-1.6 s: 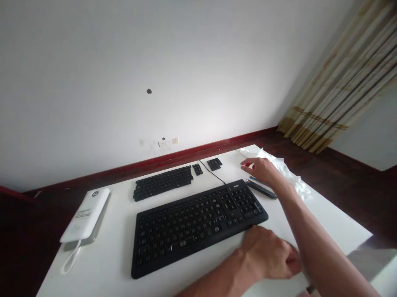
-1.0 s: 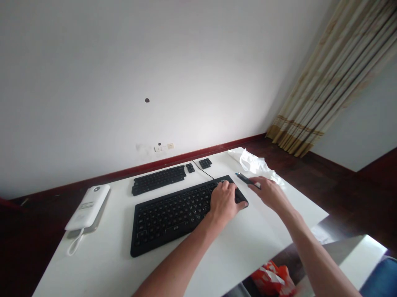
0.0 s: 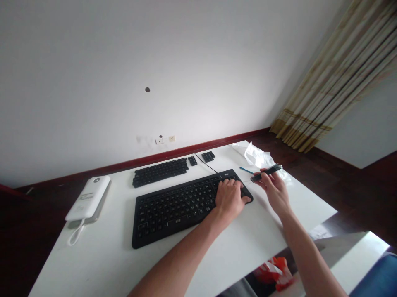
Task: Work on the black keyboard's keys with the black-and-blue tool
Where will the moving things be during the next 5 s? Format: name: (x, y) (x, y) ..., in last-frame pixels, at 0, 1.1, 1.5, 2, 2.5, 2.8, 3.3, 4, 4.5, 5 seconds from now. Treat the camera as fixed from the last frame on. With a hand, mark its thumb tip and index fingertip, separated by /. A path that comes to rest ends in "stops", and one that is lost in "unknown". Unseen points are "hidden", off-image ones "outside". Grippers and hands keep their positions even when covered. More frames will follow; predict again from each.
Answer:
black utility knife: (266, 172) (259, 176) (250, 179) (263, 177) (262, 183) (266, 179) (249, 180) (268, 177) (271, 174) (256, 182)
left hand: (251, 199)/(243, 188) (250, 198)/(242, 189) (250, 196)/(242, 189) (250, 195)/(243, 188) (250, 195)/(244, 189) (250, 194)/(244, 188) (249, 194)/(243, 188) (250, 195)/(244, 188) (250, 195)/(245, 188) (240, 183)/(240, 182)
right hand: (263, 173)/(261, 171) (253, 184)/(247, 183) (248, 187)/(241, 185) (256, 185)/(249, 182) (254, 190)/(247, 189) (258, 186)/(251, 184) (246, 186)/(241, 184) (258, 185)/(252, 183) (265, 183)/(262, 182) (259, 187)/(257, 184)

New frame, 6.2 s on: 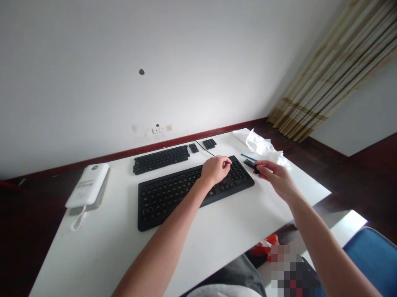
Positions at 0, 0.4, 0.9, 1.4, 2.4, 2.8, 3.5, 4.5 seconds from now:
black utility knife: (252, 166) (253, 166) (255, 167) (262, 142) (262, 154) (259, 155) (257, 155) (275, 146)
left hand: (229, 165)/(232, 166) (251, 172)/(249, 163) (233, 166)/(241, 162) (245, 173)/(243, 180) (253, 193)/(250, 179) (253, 192)/(250, 178) (254, 192)/(250, 182) (267, 205)/(264, 193)
right hand: (257, 166)/(254, 165) (250, 165)/(249, 165) (258, 169)/(256, 164) (262, 147)/(261, 143) (253, 155)/(254, 162) (250, 157)/(250, 165) (248, 158)/(251, 167) (264, 144)/(266, 153)

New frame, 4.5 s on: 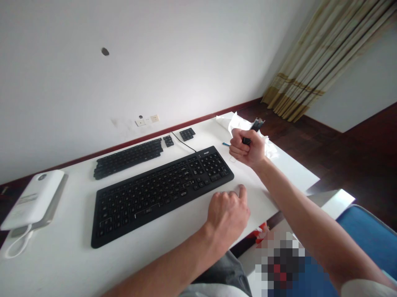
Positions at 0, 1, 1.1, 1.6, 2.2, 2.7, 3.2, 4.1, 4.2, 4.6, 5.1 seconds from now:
black utility knife: (251, 134) (242, 144) (255, 145) (247, 152) (241, 156) (234, 163) (238, 161) (237, 159) (237, 159) hidden hidden
black keycap: hidden hidden hidden hidden hidden hidden hidden hidden (185, 140) (202, 139) (200, 141)
left hand: (244, 203)/(242, 189) (230, 183)/(232, 172) (225, 179)/(227, 169) (226, 183)/(228, 178) (228, 184)/(227, 180) (228, 185)/(227, 177) (206, 160)/(215, 152) unknown
right hand: (238, 132)/(242, 142) (231, 144)/(231, 148) (239, 139)/(235, 147) (228, 153)/(225, 157) (222, 159)/(226, 163) (218, 165)/(225, 168) (235, 159)/(241, 157) (183, 150)/(183, 147) (189, 143)/(187, 138) (203, 137)/(201, 138) (202, 139)/(204, 139)

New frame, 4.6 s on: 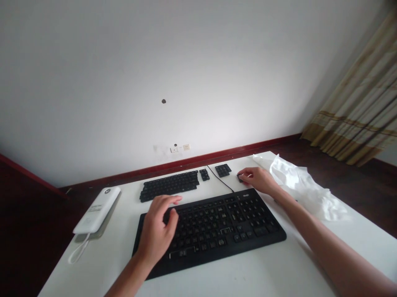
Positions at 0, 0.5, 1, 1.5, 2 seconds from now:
left hand: (174, 210)/(182, 201) (143, 201)/(146, 199) (148, 201)/(150, 199) stops

